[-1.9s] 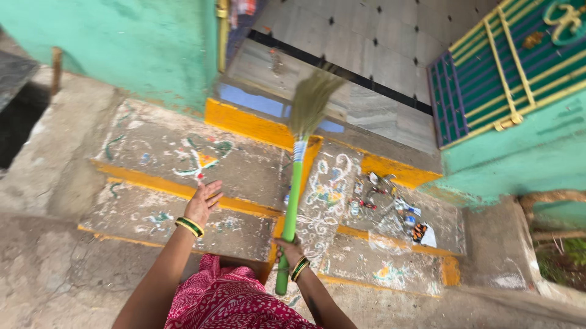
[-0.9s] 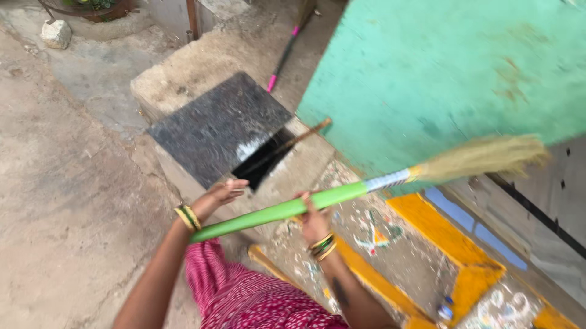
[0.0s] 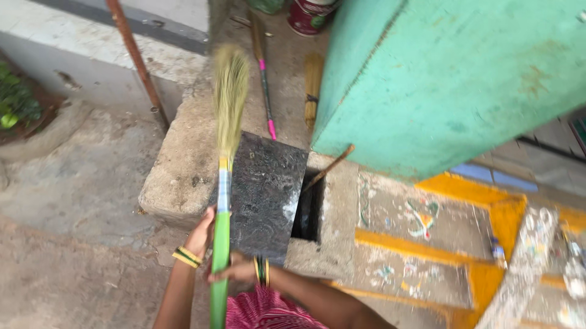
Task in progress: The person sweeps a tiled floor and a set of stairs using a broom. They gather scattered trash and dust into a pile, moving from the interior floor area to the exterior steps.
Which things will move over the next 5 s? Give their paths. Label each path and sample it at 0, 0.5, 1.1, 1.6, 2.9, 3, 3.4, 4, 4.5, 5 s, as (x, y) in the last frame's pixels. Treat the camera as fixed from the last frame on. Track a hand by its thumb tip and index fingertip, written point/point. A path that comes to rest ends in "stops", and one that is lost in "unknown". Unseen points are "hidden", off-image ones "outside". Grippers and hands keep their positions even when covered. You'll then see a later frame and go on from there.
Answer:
grass broom with green handle: (223, 203) (295, 204) (414, 302) (465, 306) (566, 326) (568, 327) (550, 328) (490, 274) (462, 282) (459, 316)
small plastic bottle with blue label: (497, 250) (497, 250) (497, 250) (497, 250) (473, 267) (471, 268) (451, 301) outside stops
left hand: (211, 207)/(225, 203) (286, 209)/(286, 196) (380, 274)/(375, 264) (423, 262)/(417, 255) (503, 277)/(492, 272) (504, 276)/(492, 272) (495, 274)/(485, 270) (463, 283)/(453, 276) (450, 311)/(439, 299) outside
right hand: (212, 278)/(209, 269) (306, 247)/(312, 241) outside outside outside outside outside (513, 299)/(510, 278) (485, 295)/(477, 276) (486, 323)/(471, 311)

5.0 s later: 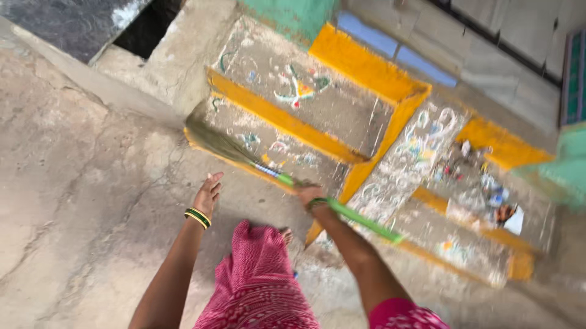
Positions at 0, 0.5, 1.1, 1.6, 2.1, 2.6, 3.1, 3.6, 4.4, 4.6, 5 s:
grass broom with green handle: (277, 175) (263, 214) (306, 262) (300, 258) (310, 244) (320, 248) (282, 224) (272, 173) (314, 248) (379, 284) (449, 303)
left hand: (209, 180)/(221, 178) (209, 193)/(223, 190) (236, 193)/(249, 193) (245, 194)/(258, 194) (222, 191)/(237, 191) (224, 186)/(238, 186) (229, 183)/(242, 183) (193, 185)/(208, 184) (279, 207)/(289, 204) (333, 228)/(342, 226) (414, 245)/(418, 246)
right hand: (304, 191)/(294, 176) (277, 238)/(281, 218) (313, 294)/(311, 296) (303, 283)/(303, 280) (312, 275)/(322, 262) (321, 284)/(333, 269) (290, 252)/(298, 232) (291, 193)/(289, 173) (333, 279)/(335, 256) (386, 326)/(395, 304) outside

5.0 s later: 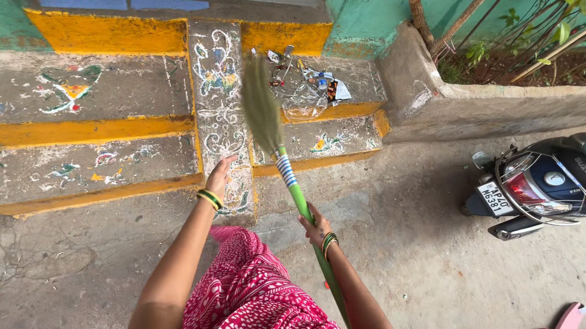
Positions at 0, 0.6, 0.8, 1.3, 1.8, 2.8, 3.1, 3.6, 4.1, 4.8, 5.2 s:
grass broom with green handle: (291, 183) (298, 136) (300, 147) (299, 135) (322, 123) (338, 95) (349, 90) (339, 87) (343, 113) (346, 131) (299, 124)
pile of small wrappers and scraps: (296, 75) (296, 69) (310, 71) (309, 73) (332, 79) (347, 87) (360, 93) (353, 98) (370, 110) (353, 132) (345, 133)
orange, black and white snack packet: (337, 90) (337, 90) (337, 90) (337, 90) (348, 97) (368, 129) stops
clear plastic wrapper: (304, 104) (304, 104) (314, 104) (312, 111) (312, 115) (310, 124) stops
left hand: (222, 157)/(238, 156) (234, 142)/(247, 145) (235, 137)/(247, 141) (246, 126)/(256, 129) (261, 123)/(272, 127) (271, 124)/(279, 128) (273, 123)/(282, 128) (286, 108)/(291, 114) (290, 103)/(299, 109) (294, 105)/(303, 111) (287, 112)/(297, 117)
right hand: (298, 218)/(308, 202) (302, 163)/(310, 151) (300, 176)/(310, 162) (301, 161)/(308, 149) (316, 137)/(320, 139) (328, 122)/(333, 108) (331, 118)/(335, 104) (320, 112)/(325, 101) (315, 130)/(327, 120) (320, 155)/(328, 142) (313, 162)/(308, 145)

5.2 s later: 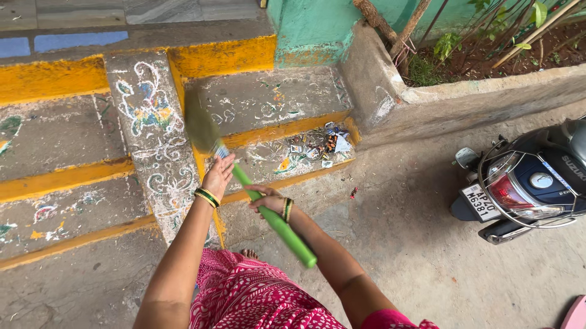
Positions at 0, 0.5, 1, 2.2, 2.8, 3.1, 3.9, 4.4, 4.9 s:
grass broom with green handle: (233, 165) (279, 159) (279, 150) (263, 203) (242, 255) (277, 218) (309, 185) (326, 186) (332, 186)
pile of small wrappers and scraps: (313, 149) (313, 149) (313, 149) (313, 149) (313, 149) (313, 149) (343, 153) (349, 178) (353, 184)
orange, black and white snack packet: (337, 143) (337, 143) (337, 143) (337, 143) (337, 143) (337, 143) (361, 155) (372, 177) (372, 179)
clear plastic wrapper: (259, 155) (259, 155) hidden hidden (277, 167) (291, 174) (356, 193) (357, 203) (352, 225)
left hand: (215, 155)/(234, 155) (203, 162)/(221, 160) (200, 165)/(217, 162) (197, 199)/(216, 194) (199, 223)/(216, 217) (223, 220)/(240, 217) (241, 213)/(257, 210) (244, 209)/(260, 205) (241, 210)/(256, 205)
right hand: (252, 207)/(246, 187) (258, 208)/(262, 186) (292, 194)/(289, 174) (279, 296)/(277, 270) outside/(273, 312) (297, 277)/(294, 257) (298, 206)/(296, 207) (297, 214)/(304, 203) (304, 207)/(310, 199)

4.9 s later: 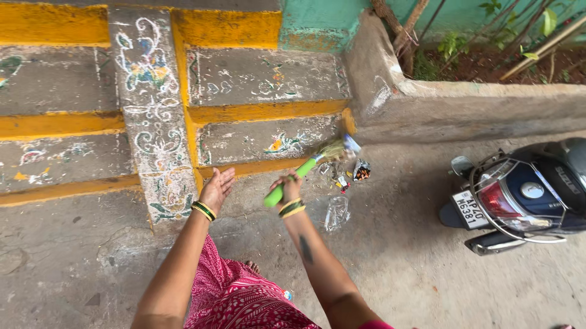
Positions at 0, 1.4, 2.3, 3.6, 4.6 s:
grass broom with green handle: (312, 162) (247, 187) (234, 206) (277, 117) outside
left hand: (214, 168)/(233, 169) (228, 172)/(244, 174) (218, 177)/(236, 177) (180, 147)/(201, 148) (121, 141)/(148, 139)
right hand: (281, 179)/(289, 172) (263, 245)/(261, 230) (279, 258)/(273, 242) (253, 185)/(258, 170) (181, 53)/(181, 65)

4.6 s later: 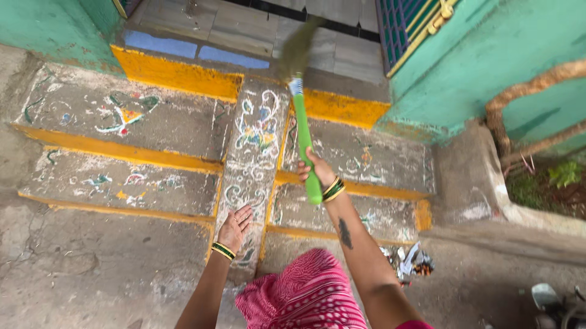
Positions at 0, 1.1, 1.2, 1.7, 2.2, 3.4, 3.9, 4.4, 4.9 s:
grass broom with green handle: (298, 96) outside outside (260, 19) outside outside outside outside outside
left hand: (229, 207)/(249, 205) (242, 59)/(265, 65) (233, 56)/(256, 62) outside/(207, 10) outside outside outside outside outside
right hand: (311, 147)/(306, 154) (316, 52)/(320, 41) (320, 58)/(324, 48) (320, 43)/(324, 42) (296, 2)/(307, 2) outside (437, 16)/(431, 2) (379, 18)/(372, 5) outside

